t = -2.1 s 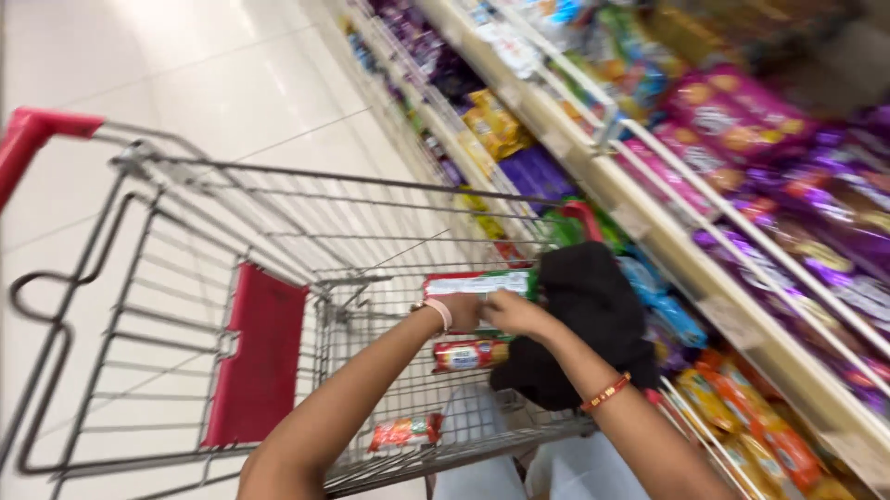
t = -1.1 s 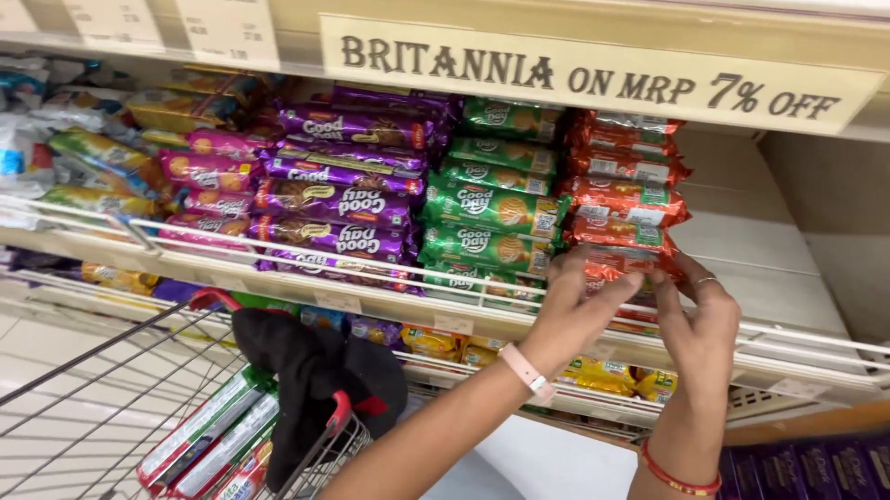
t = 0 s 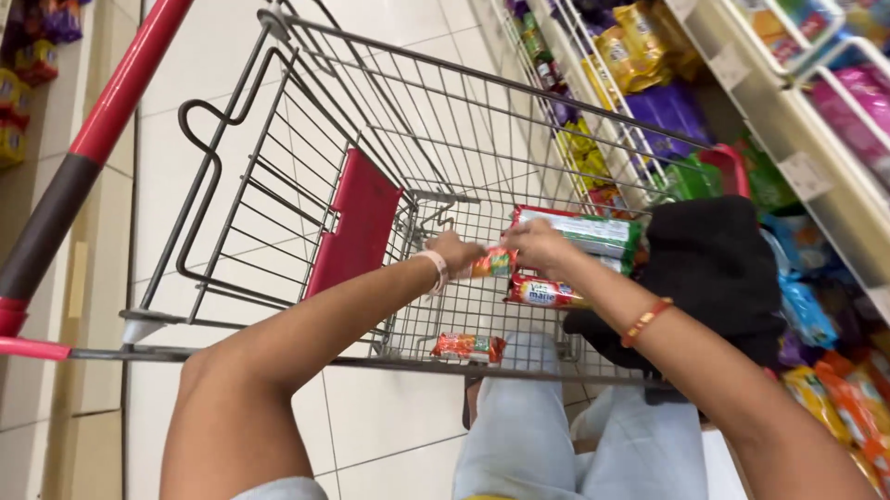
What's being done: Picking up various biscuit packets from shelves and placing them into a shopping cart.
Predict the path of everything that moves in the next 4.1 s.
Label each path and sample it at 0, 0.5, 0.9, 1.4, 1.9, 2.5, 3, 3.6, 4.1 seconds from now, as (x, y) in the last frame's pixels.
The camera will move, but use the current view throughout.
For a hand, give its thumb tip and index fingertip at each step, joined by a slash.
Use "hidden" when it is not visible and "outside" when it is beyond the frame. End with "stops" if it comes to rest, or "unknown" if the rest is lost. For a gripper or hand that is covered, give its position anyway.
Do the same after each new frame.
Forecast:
orange Good Day biscuit packet: (492, 262) (458, 307) (457, 310) hidden hidden hidden hidden hidden hidden
left hand: (485, 249)/(460, 249) (455, 301)/(441, 308) (453, 296)/(444, 312) (682, 244)/(667, 228) outside outside outside outside outside
right hand: (503, 241)/(500, 240) (473, 309)/(483, 293) (470, 317)/(476, 301) (662, 262)/(651, 238) outside outside outside outside outside

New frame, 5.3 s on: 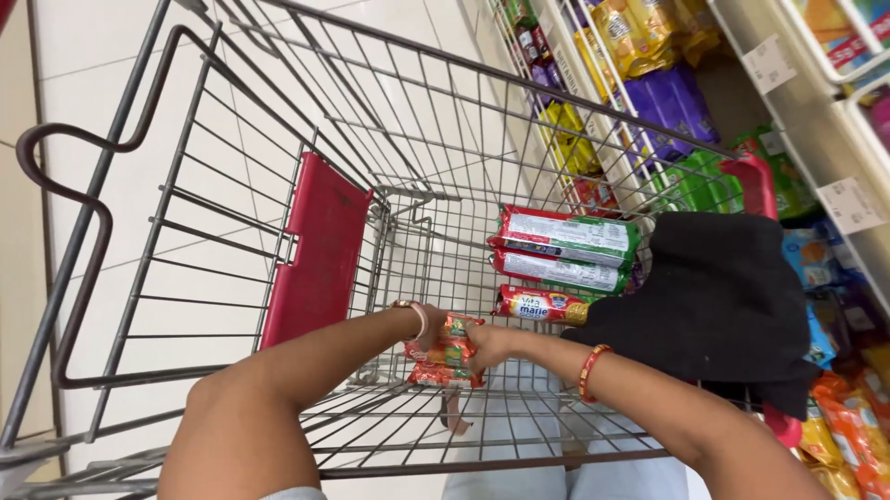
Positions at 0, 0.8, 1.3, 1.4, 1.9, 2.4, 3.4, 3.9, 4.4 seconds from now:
orange Good Day biscuit packet: (453, 331) hidden hidden hidden hidden (458, 338) (458, 338) (434, 339) (432, 385)
orange Good Day biscuit packet: hidden outside outside outside outside (596, 276) (449, 320) (434, 312) hidden
left hand: (423, 351)/(428, 338) outside outside outside outside (568, 295)/(547, 243) (426, 390)/(448, 305) (411, 385)/(435, 295) (479, 374)/(505, 340)
right hand: (472, 372)/(474, 351) outside outside outside outside (618, 309)/(628, 258) (460, 370)/(482, 317) (433, 356)/(463, 314) (510, 365)/(505, 345)

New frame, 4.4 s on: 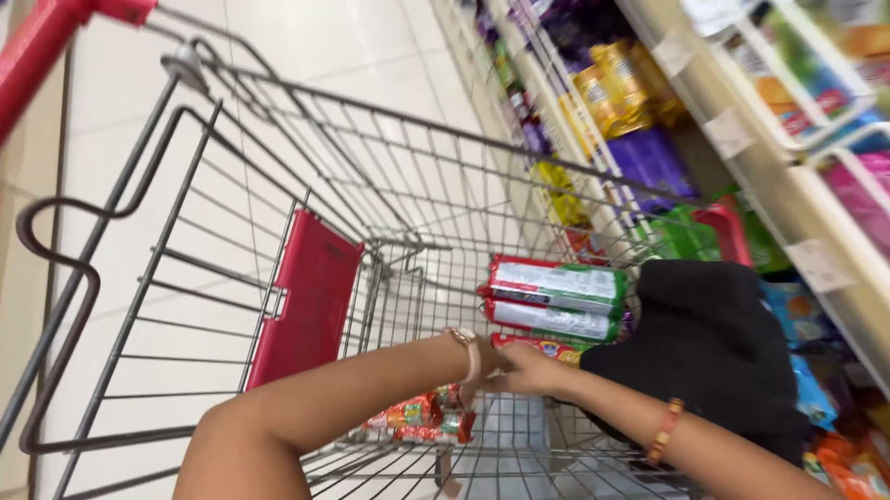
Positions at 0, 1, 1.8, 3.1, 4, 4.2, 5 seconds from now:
orange Good Day biscuit packet: hidden outside outside (601, 365) (437, 350) (448, 377) hidden
left hand: (462, 404)/(490, 373) outside outside (534, 390)/(541, 344) (396, 391)/(398, 385) (449, 378)/(442, 361) outside
right hand: (487, 390)/(485, 373) outside outside (634, 397)/(651, 347) (478, 412)/(456, 361) (482, 386)/(470, 354) outside

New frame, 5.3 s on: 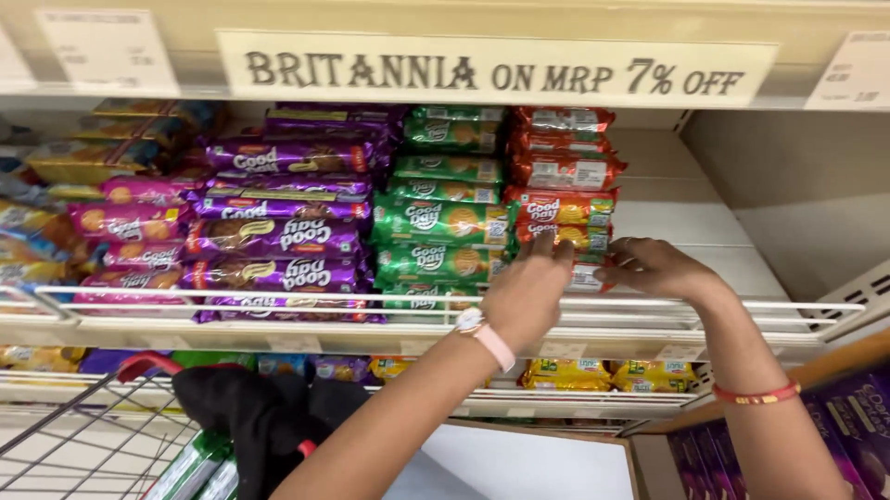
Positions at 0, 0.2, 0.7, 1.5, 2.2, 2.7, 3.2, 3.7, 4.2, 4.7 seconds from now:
orange Good Day biscuit packet: (581, 276) (583, 276) (593, 277) outside outside outside outside outside outside outside
left hand: (558, 288)/(570, 255) (557, 270)/(561, 268) (578, 278)/(587, 267) outside outside outside outside outside outside outside
right hand: (598, 275)/(605, 269) (597, 286)/(608, 260) (624, 288)/(618, 256) outside outside outside outside outside outside outside

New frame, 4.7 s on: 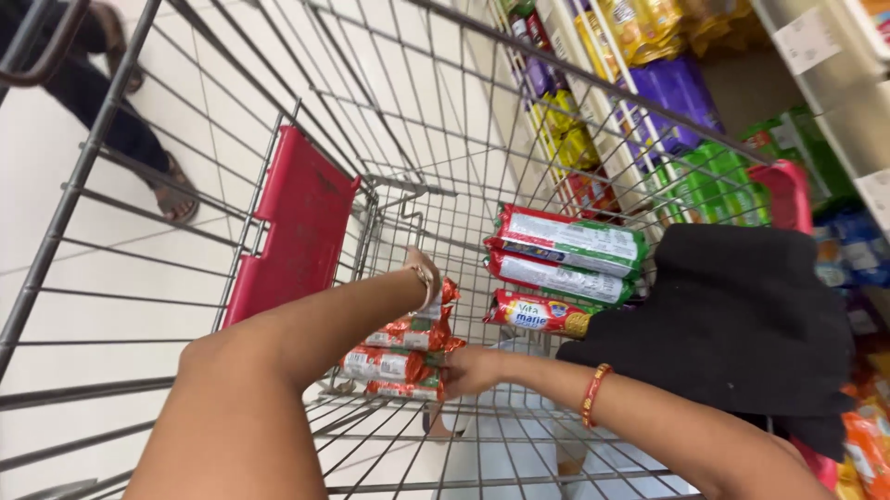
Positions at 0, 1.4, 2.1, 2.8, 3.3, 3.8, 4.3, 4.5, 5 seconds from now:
orange Good Day biscuit packet: hidden outside outside outside (507, 349) (405, 355) (412, 390) hidden hidden
left hand: (425, 317)/(438, 298) outside unknown
right hand: (444, 398)/(449, 388) outside outside (852, 416)/outside (534, 339)/(541, 321) (445, 371)/(441, 343) (530, 358)/(510, 337) (730, 390)/(685, 357) outside

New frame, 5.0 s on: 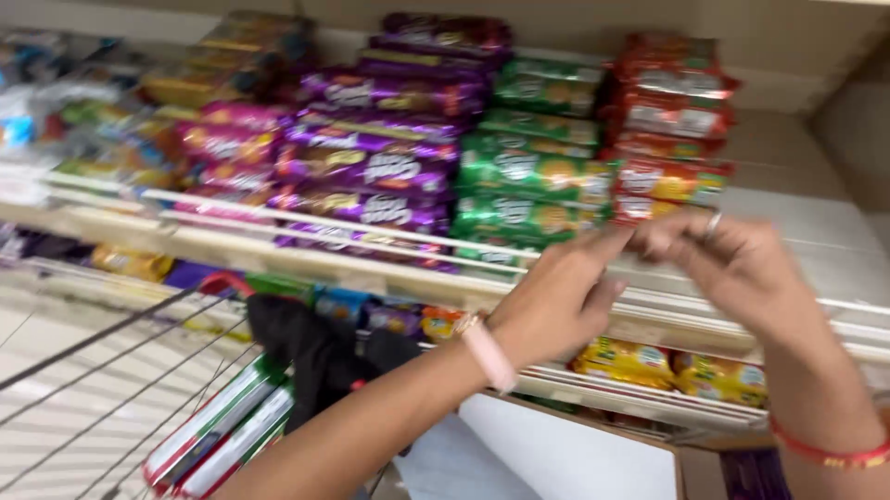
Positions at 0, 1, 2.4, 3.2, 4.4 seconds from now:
orange Good Day biscuit packet: (670, 118) (692, 118) outside outside (352, 499)
orange Good Day biscuit packet: (677, 83) (697, 91) outside outside outside
left hand: (618, 282)/(635, 228) (678, 129)/(633, 102) outside outside outside/(206, 483)
right hand: (663, 246)/(645, 235) (720, 130)/(721, 126) outside outside outside

